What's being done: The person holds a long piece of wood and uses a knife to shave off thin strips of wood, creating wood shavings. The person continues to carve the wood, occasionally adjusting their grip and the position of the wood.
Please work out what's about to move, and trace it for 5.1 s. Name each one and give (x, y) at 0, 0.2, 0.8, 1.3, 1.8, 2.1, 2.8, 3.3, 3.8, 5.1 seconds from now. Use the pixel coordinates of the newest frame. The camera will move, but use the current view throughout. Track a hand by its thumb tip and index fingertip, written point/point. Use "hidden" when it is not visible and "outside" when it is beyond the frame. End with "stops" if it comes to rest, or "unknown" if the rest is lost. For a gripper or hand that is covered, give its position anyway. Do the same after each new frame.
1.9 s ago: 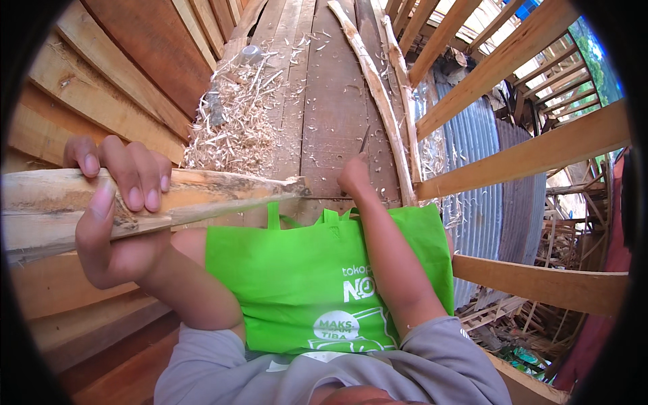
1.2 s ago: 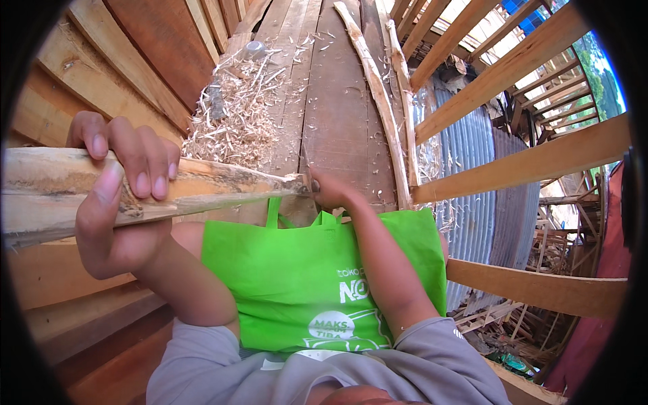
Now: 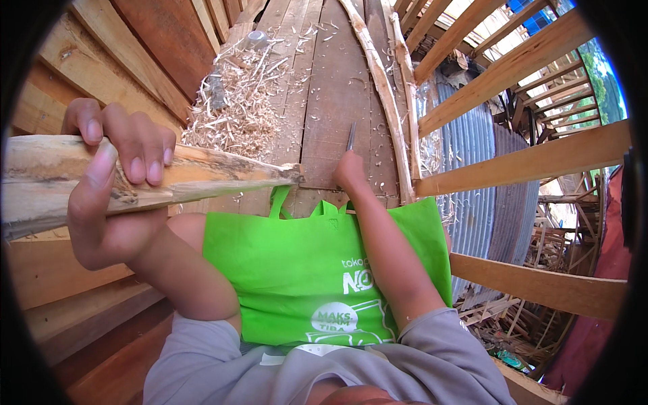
long pale carved wooden stick: (170, 180) (167, 180) (202, 145) (219, 127) (215, 118) (211, 107) (223, 119) (217, 121) (223, 120) (226, 116)
small carving knife: (350, 144) (296, 145) (332, 130) (319, 136) (319, 137) (319, 128) (320, 124) (312, 122) (312, 122) (308, 115)
left hand: (96, 168)/(97, 124) (98, 172)/(98, 133) (177, 120)/(167, 98) (196, 99)/(185, 89) (146, 106)/(170, 68) (171, 105)/(188, 70) (184, 105)/(199, 92) (172, 107)/(193, 94) (166, 110)/(192, 92) (174, 109)/(200, 89)
right hand: (341, 165)/(346, 148) (311, 167)/(311, 158) (329, 142)/(332, 143) (321, 151)/(324, 157) (319, 148)/(322, 160) (321, 138)/(314, 150) (322, 130)/(326, 155) (315, 129)/(321, 155) (317, 130)/(328, 155) (315, 124)/(326, 150)

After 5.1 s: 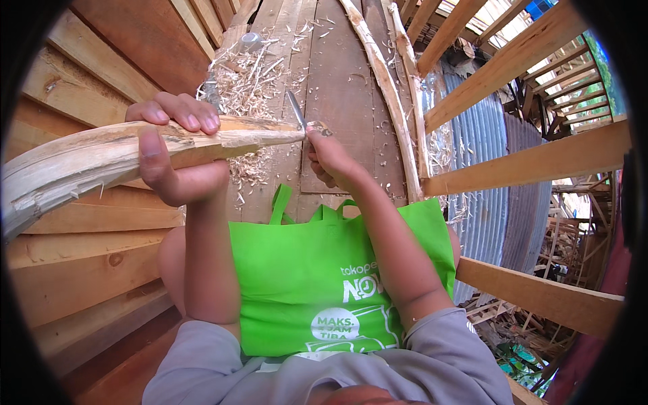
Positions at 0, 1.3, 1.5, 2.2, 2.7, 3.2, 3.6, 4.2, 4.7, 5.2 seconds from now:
long pale carved wooden stick: (192, 142) (136, 151) (138, 151) (179, 148) stops
small carving knife: (301, 118) (317, 127) (309, 125) (305, 125) (308, 123) (295, 120) (313, 123) (297, 126) (300, 121) (307, 122)
left hand: (138, 144)/(164, 116) (164, 137)/(172, 118) (163, 139)/(170, 122) (149, 140)/(163, 121) (142, 142)/(162, 119) (139, 144)/(160, 123) (136, 131)/(161, 118) stops
right hand: (310, 127)/(323, 154) (318, 134)/(328, 158) (314, 137)/(323, 163) (311, 133)/(319, 159) (311, 131)/(321, 158) (304, 135)/(307, 162) (312, 135)/(315, 160) stops

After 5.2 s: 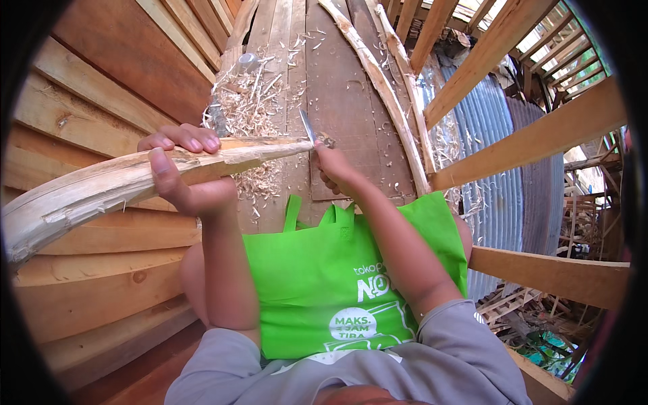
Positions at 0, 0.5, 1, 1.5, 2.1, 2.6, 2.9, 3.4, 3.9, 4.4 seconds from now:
small carving knife: (310, 133) (278, 132) (313, 134) (308, 134) stops
right hand: (317, 142)/(319, 167) (294, 142)/(309, 171) (314, 141)/(326, 165) stops

